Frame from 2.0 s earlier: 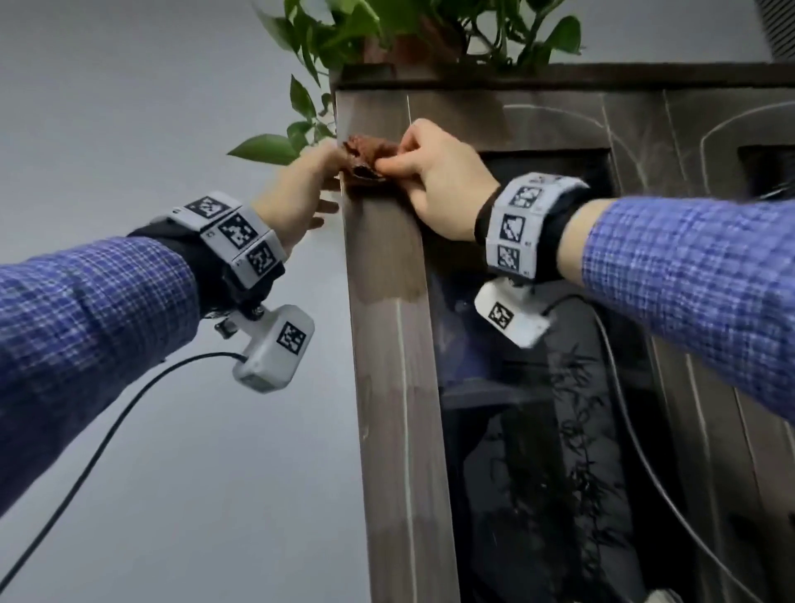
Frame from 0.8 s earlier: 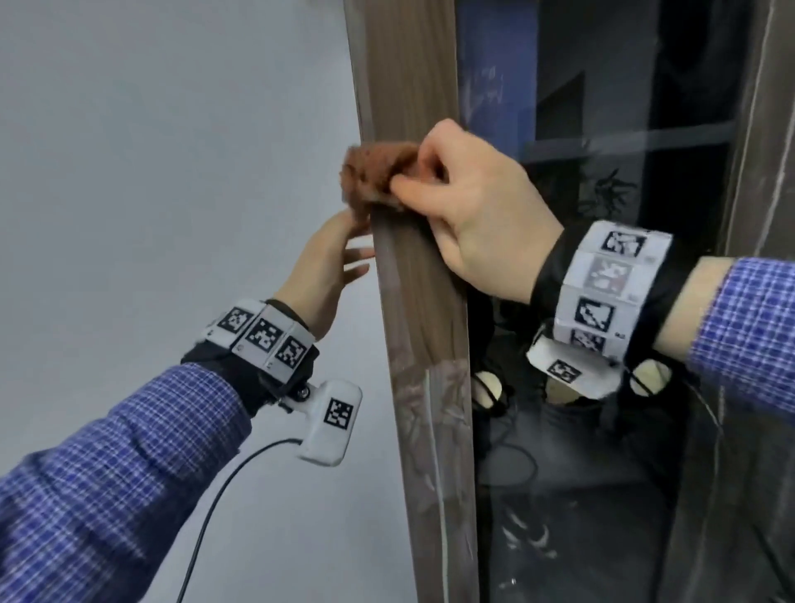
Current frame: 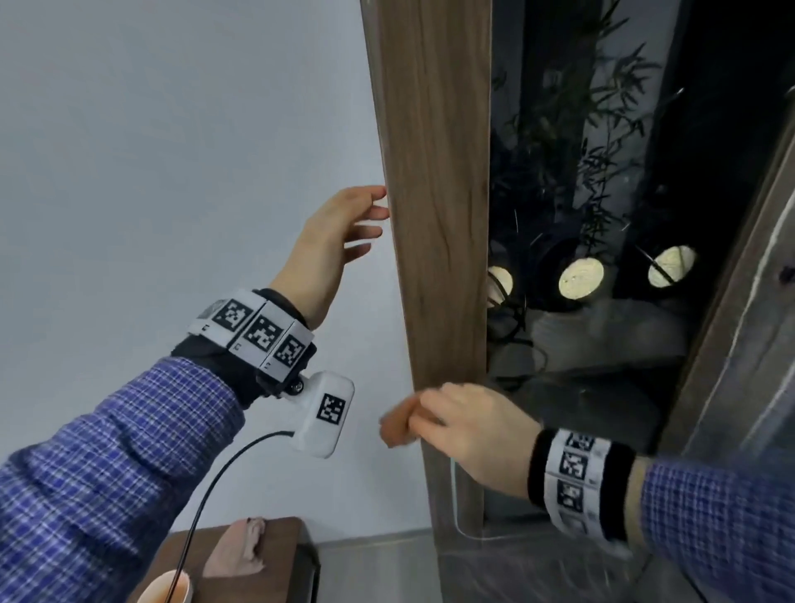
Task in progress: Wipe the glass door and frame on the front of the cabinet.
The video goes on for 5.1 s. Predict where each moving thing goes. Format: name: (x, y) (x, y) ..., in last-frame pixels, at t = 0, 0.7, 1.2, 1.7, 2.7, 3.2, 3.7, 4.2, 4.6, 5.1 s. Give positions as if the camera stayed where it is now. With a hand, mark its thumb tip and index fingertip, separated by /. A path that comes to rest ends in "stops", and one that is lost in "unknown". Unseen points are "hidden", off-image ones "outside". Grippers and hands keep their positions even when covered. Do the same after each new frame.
reddish-brown cleaning cloth: (400, 421) (361, 122) (420, 462) (433, 483) (430, 556) (453, 553) (576, 543) (642, 528) (656, 496) (694, 445)
left hand: (370, 195)/(389, 197) (365, 165)/(382, 124) (415, 394)/(408, 356) (419, 421)/(404, 402) (425, 555)/(432, 538) (448, 549)/(454, 535) (484, 543)/(486, 501) (488, 536)/(497, 502) (694, 470)/(693, 425) (699, 317)/(750, 207)
right hand: (440, 422)/(428, 423) (382, 134)/(378, 139) (449, 475)/(429, 468) (458, 506)/(445, 483) (431, 554)/(425, 542) (463, 558)/(455, 548) (579, 541)/(576, 532) (636, 529)/(644, 521) (663, 509)/(669, 489) (698, 438)/(698, 428)

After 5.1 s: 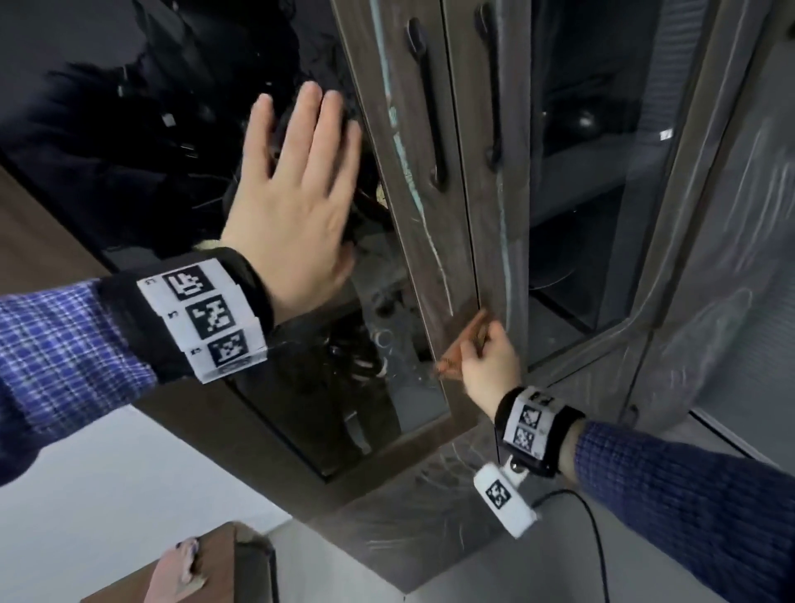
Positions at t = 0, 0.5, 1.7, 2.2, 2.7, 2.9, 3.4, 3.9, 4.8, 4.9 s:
reddish-brown cleaning cloth: (463, 347) (438, 277) (362, 138) (318, 376) (274, 387) (155, 223) (244, 97) (125, 27) (362, 178) (352, 159)
left hand: (366, 243)/(351, 121) (310, 252)/(306, 127) (206, 276)/(198, 161) (141, 253)/(86, 117) (78, 244)/(81, 121) (56, 226)/(47, 92) (89, 202)/(37, 42) (81, 180)/(36, 48) (204, 76)/outside (203, 76)/outside
right hand: (462, 340)/(467, 330) (441, 269)/(439, 257) (373, 143)/(350, 126) (353, 380)/(316, 371) (320, 389)/(291, 378) (209, 257)/(167, 246) (265, 181)/(263, 154) (116, 61)/(158, 36) (377, 180)/(350, 190) (377, 169)/(338, 163)

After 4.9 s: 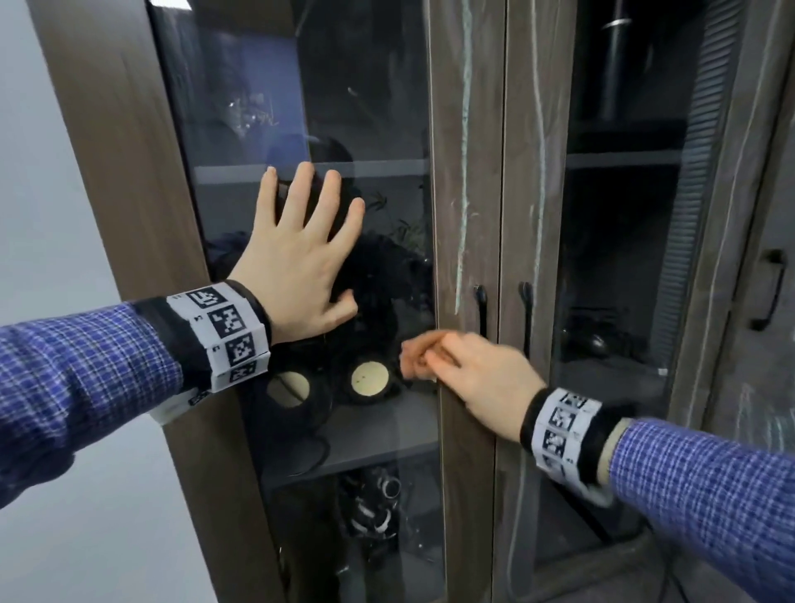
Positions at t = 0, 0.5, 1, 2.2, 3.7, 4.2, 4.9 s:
reddish-brown cleaning cloth: (424, 354) (439, 304) (437, 195) outside outside outside (578, 51)
left hand: (352, 295)/(350, 203) (347, 298)/(349, 207) (336, 307)/(346, 215) (311, 87)/outside outside (141, 53)/outside (409, 36)/outside
right hand: (439, 365)/(413, 355) (469, 300)/(437, 309) (456, 200)/(455, 202) outside outside outside (574, 83)/(555, 74)

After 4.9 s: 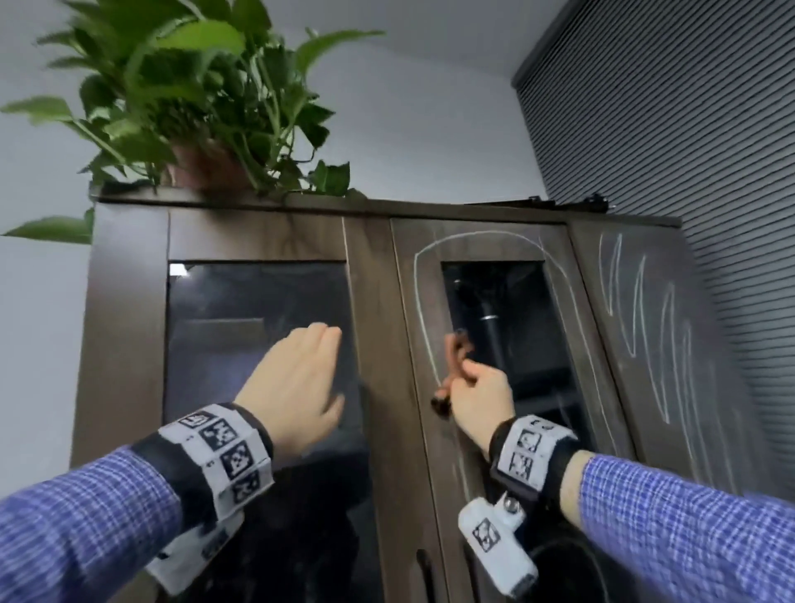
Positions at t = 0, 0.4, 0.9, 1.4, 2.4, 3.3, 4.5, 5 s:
reddish-brown cleaning cloth: (453, 366) (415, 273) (431, 490) (440, 484) (401, 233) (538, 229) (599, 426) (585, 405)
left hand: (335, 393)/(330, 357) (375, 408)/(371, 354) (367, 410)/(375, 345) (374, 419)/(375, 347) (414, 320)/(401, 307) (397, 332)/(388, 319) (390, 345)/(381, 316) (311, 320)/(304, 299)
right hand: (457, 382)/(442, 380) (438, 289)/(432, 284) (467, 488)/(443, 484) (464, 495)/(448, 486) (422, 254)/(405, 239) (553, 247)/(541, 242) (617, 431)/(606, 435) (614, 420)/(591, 407)

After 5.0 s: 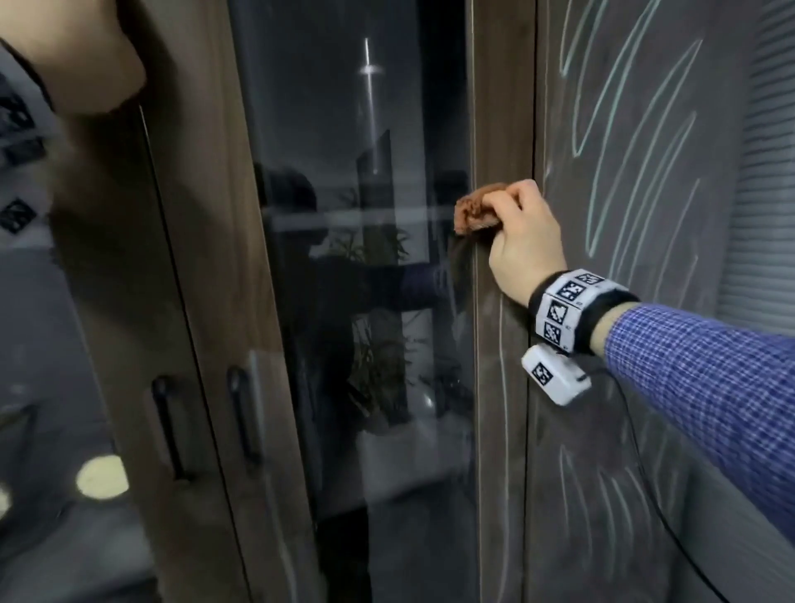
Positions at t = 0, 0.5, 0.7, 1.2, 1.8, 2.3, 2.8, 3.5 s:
reddish-brown cleaning cloth: (477, 209) (479, 313) (470, 349) (463, 284) (473, 224) (470, 332) (479, 343) (491, 478)
left hand: (100, 49)/(89, 10) (269, 326)/(236, 243) (274, 322)/(240, 245) (270, 316)/(236, 244) outside (282, 248)/(232, 162) (282, 327)/(236, 246) (282, 408)/(238, 341)
right hand: (510, 232)/(485, 212) (510, 332)/(485, 318) (500, 376)/(478, 351) (485, 309)/(473, 281) (501, 247)/(483, 222) (499, 352)/(478, 333) (506, 371)/(489, 348) (511, 498)/(493, 474)

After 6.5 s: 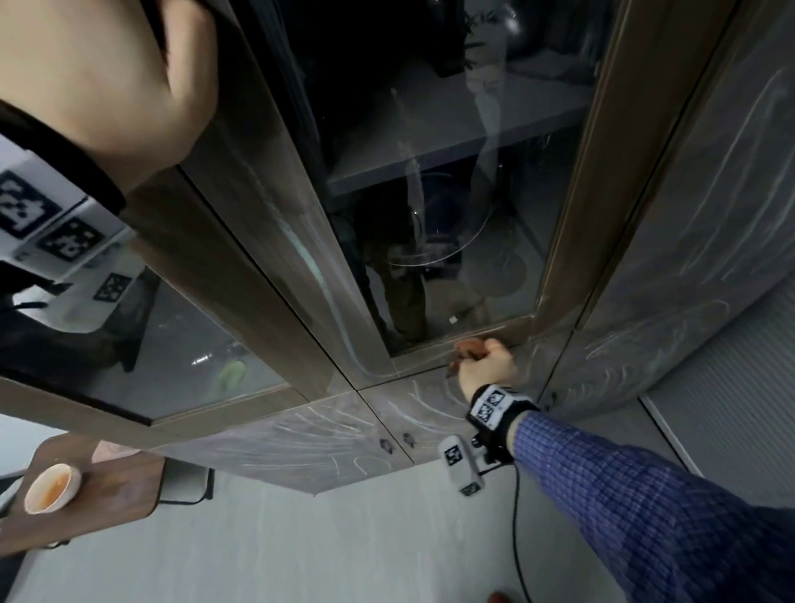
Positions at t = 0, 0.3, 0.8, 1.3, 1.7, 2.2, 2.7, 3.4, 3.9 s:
reddish-brown cleaning cloth: hidden hidden (363, 373) (367, 376) (306, 299) outside (220, 256) (224, 229) (378, 347)

